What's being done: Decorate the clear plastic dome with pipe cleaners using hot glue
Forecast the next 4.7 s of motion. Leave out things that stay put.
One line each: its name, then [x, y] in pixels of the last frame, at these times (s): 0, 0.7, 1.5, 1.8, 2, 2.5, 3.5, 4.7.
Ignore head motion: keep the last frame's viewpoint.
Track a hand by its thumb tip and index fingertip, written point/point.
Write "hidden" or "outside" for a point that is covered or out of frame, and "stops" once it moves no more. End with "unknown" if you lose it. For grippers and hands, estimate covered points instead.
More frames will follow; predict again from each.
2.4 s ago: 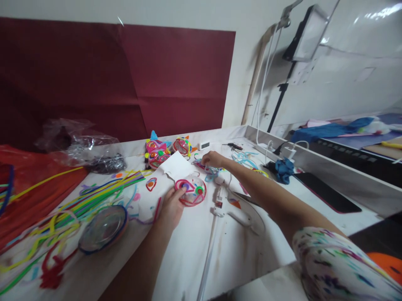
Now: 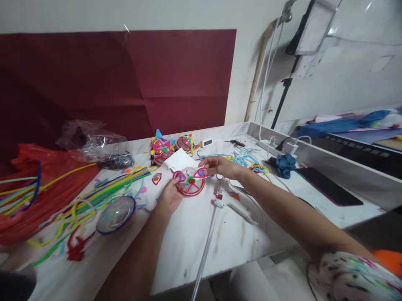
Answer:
pink and purple teardrop pipe cleaner piece: [199, 174] [194, 170] [195, 164] [195, 170] [194, 170] [196, 170] stops
right hand: [201, 178]/[202, 169] [194, 176]/[198, 167] [194, 161]/[197, 155] [193, 168]/[197, 162] [193, 171]/[196, 163] [194, 172]/[198, 167] [195, 172]/[200, 168] [195, 173]/[200, 169]

